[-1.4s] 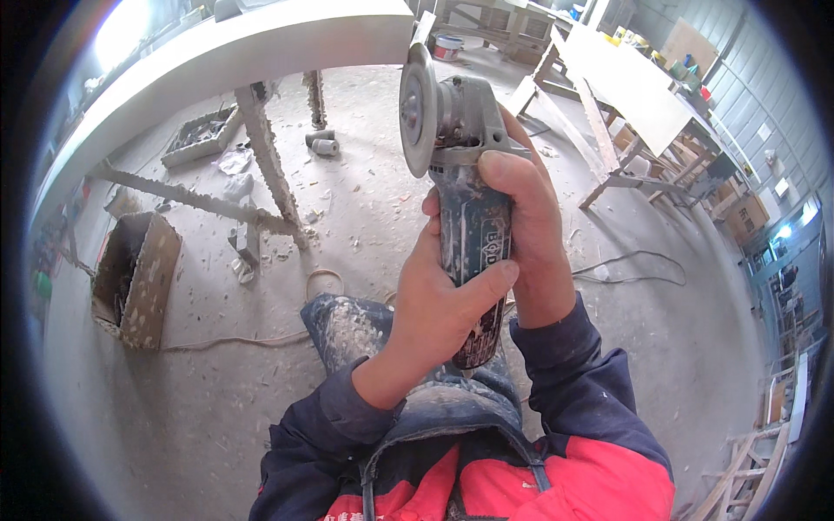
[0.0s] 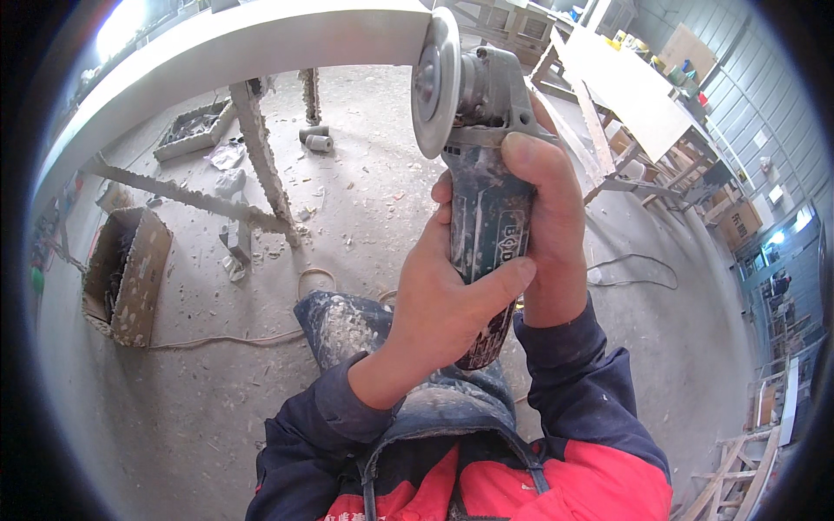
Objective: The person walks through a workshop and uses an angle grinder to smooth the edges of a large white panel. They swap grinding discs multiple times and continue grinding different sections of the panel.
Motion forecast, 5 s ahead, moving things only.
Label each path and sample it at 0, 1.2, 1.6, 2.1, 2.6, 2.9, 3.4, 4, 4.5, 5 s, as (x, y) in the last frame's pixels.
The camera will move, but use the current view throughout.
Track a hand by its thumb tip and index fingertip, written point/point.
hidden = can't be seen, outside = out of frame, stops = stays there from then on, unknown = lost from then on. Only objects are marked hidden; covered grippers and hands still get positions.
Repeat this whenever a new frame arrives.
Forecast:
teal angle grinder: (490, 202) (470, 220) (463, 211) (449, 211) (457, 215) (469, 211) (466, 222) (451, 216) (448, 210) (455, 206)
dark cutting disc with blue label: (434, 83) (413, 114) (410, 101) (403, 91) (404, 92) (407, 82) (407, 95) (402, 99) (402, 92) (407, 82)
small metal lock nut: (424, 83) (406, 112) (403, 100) hidden hidden hidden hidden hidden hidden hidden
left hand: (525, 260)/(486, 207) (503, 261)/(474, 223) (485, 248)/(468, 221) (479, 241)/(460, 219) (489, 252)/(461, 225) (504, 261)/(474, 225) (499, 270)/(470, 232) (483, 250)/(461, 227) (478, 239)/(459, 219) (483, 239)/(463, 218)
right hand: (509, 140)/(479, 80) (483, 151)/(463, 108) (478, 141)/(464, 97) (462, 138)/(449, 93) (472, 149)/(443, 99) (479, 149)/(460, 81) (478, 162)/(459, 93) (460, 151)/(446, 99) (466, 140)/(441, 100) (478, 135)/(446, 90)

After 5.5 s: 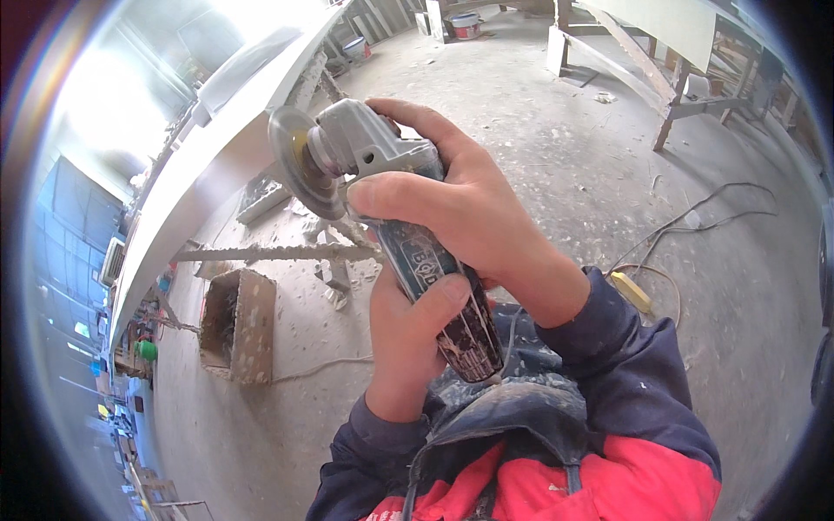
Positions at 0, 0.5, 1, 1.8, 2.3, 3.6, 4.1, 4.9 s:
teal angle grinder: (413, 245) (414, 254) (429, 249) (580, 337) (685, 330) outside outside outside
dark cutting disc with blue label: (305, 163) (303, 171) (350, 172) (552, 264) (627, 141) outside outside outside
small metal lock nut: hidden hidden hidden hidden (627, 141) outside outside hidden
left hand: (456, 278)/(451, 239) (459, 289)/(456, 246) (454, 265)/(463, 248) (326, 140)/(297, 137) (326, 199)/(308, 192) outside (357, 5)/(352, 10) (345, 44)/(324, 52)
right hand: (363, 194)/(369, 119) (362, 207)/(370, 130) (389, 183)/(395, 140) (590, 270)/(563, 289) (716, 156)/(646, 214) outside outside outside

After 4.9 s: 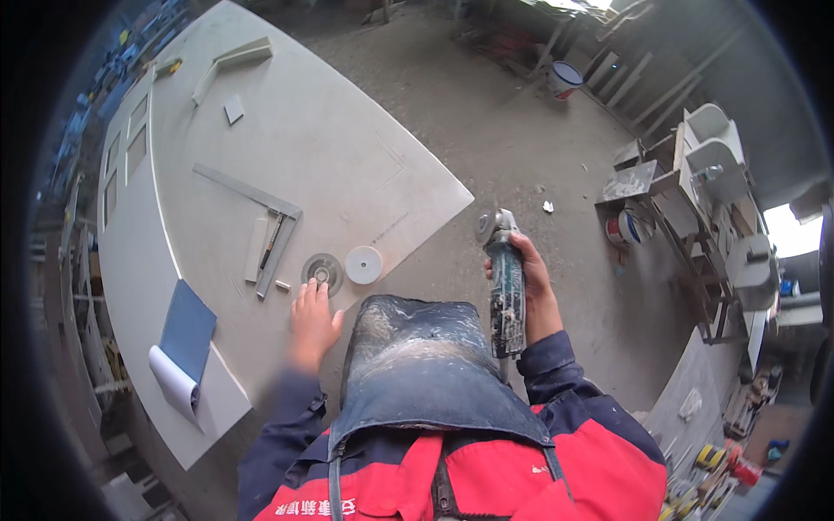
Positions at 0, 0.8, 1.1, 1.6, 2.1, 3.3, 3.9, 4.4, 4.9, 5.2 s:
teal angle grinder: (506, 280) (494, 263) (495, 260) (488, 279) (444, 253) (410, 267) (394, 276) (410, 273) (435, 274) (445, 284)
dark cutting disc with blue label: (485, 227) (459, 206) (460, 205) (450, 222) hidden (351, 220) (332, 258) (242, 335) stops
grey metal grinding disc: (322, 274) (322, 274) (322, 274) (322, 274) (322, 274) (322, 274) (322, 274) (322, 274) (328, 298) (327, 298)
small metal lock nut: hidden (459, 210) (460, 209) (452, 224) hidden (343, 217) (301, 317) (285, 365) hidden hidden
left hand: (339, 315)/(323, 284) (340, 332)/(326, 306) (341, 333)/(327, 304) (433, 280)/(429, 219) (422, 235)/(428, 186) (350, 234)/(334, 207) (309, 270)/(321, 265) (271, 341)/(278, 340) (349, 327)/(337, 306) (302, 316)/(305, 327)
right hand: (515, 233)/(495, 232) (487, 216)/(475, 213) (491, 214)/(478, 215) (500, 233)/(464, 242) (449, 202)/(414, 223) (397, 211)/(370, 237) (372, 239)/(357, 257) (392, 232)/(377, 249) (421, 230)/(399, 243) (433, 240)/(408, 255)

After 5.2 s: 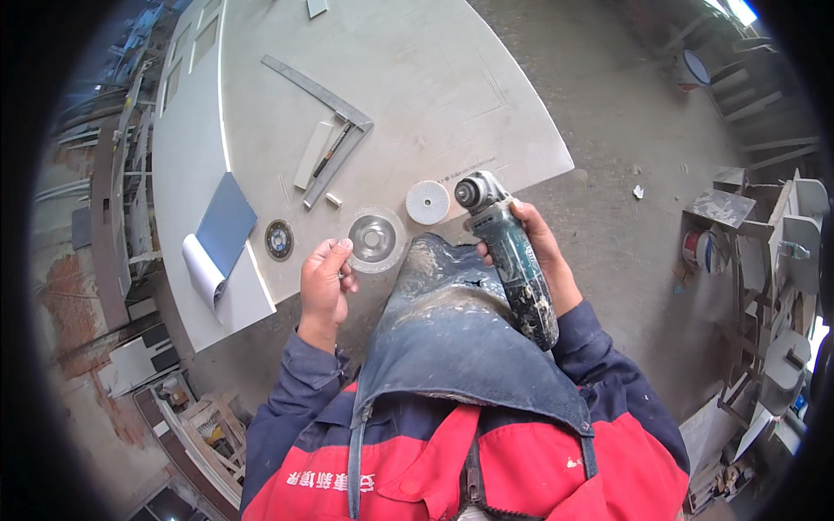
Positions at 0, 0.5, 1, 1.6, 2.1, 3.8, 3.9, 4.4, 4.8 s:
teal angle grinder: (511, 255) (474, 301) (384, 363) (342, 439) (327, 463) (235, 440) (231, 438) (213, 423) (200, 398)
grey metal grinding disc: (373, 240) (403, 261) (313, 328) (308, 412) (303, 463) (212, 433) (221, 433) (194, 422) (189, 393)
small metal lock nut: hidden hidden hidden (266, 373) hidden hidden (237, 429) (208, 416) (204, 386)
left hand: (345, 241)/(345, 253) (376, 263)/(373, 275) (308, 315)/(309, 321) (269, 377)/(278, 363) (307, 448)/(310, 458) (219, 429)/(216, 435) (214, 431)/(210, 438) (197, 413)/(198, 422) (178, 382)/(177, 391)
right hand: (514, 203)/(480, 207) (460, 243)/(421, 259) (381, 314)/(351, 312) (357, 413)/(328, 399) (339, 447)/(318, 439) (246, 444)/(236, 424) (243, 443)/(233, 425) (223, 427)/(215, 409) (209, 403)/(202, 385)

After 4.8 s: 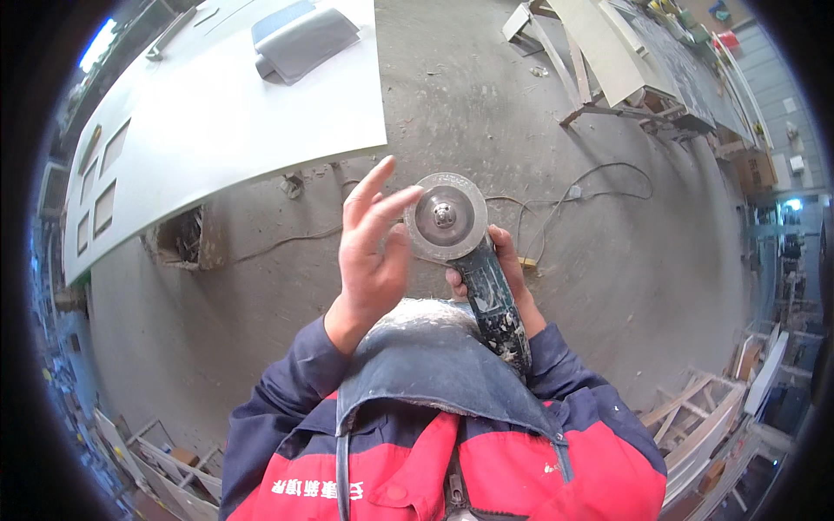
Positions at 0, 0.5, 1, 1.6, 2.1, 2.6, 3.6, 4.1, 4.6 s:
teal angle grinder: (486, 287) (419, 282) (484, 212) (443, 211) (421, 198) (422, 203) (421, 198) (422, 189) (424, 191)
grey metal grinding disc: (446, 215) (369, 239) (477, 143) (413, 163) (387, 164) (391, 171) (386, 168) stops
small metal lock nut: (444, 214) (461, 175) (475, 142) hidden hidden hidden hidden hidden hidden
left hand: (403, 232)/(418, 196) (357, 154)/(354, 207) (450, 284)/(447, 229) (339, 107)/(334, 86) (342, 94)/(334, 80) stops
right hand: (492, 224)/(445, 236) (416, 252)/(401, 228) (503, 172)/(475, 179) (436, 183)/(434, 174) (407, 187)/(409, 174) (408, 190)/(410, 181) (408, 191)/(409, 179) (408, 185)/(411, 171) (410, 186)/(413, 174)

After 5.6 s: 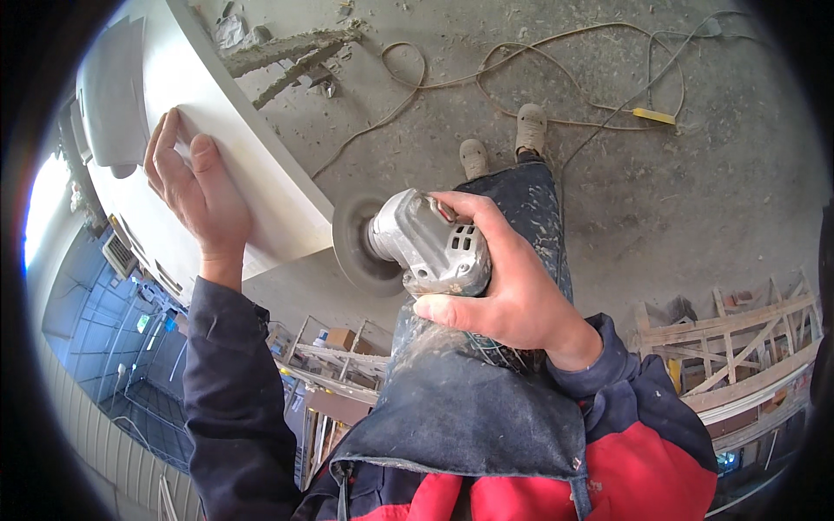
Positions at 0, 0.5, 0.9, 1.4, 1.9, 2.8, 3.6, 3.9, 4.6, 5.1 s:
teal angle grinder: (461, 280) (464, 270) (469, 263) (462, 277) (502, 243) (430, 261) (438, 236) (434, 277) (447, 274) (613, 238)
grey metal grinding disc: (369, 242) (376, 231) (380, 220) (366, 243) (440, 162) (379, 193) (396, 163) (365, 229) (394, 209) (587, 90)
right hand: (426, 313)/(433, 199) (429, 297)/(439, 193) (429, 280)/(443, 185) (427, 309)/(429, 198) (474, 211)/(490, 159) (404, 267)/(450, 179) (420, 221)/(447, 156) (406, 295)/(433, 199) (432, 272)/(458, 188) (662, 158)/(590, 170)

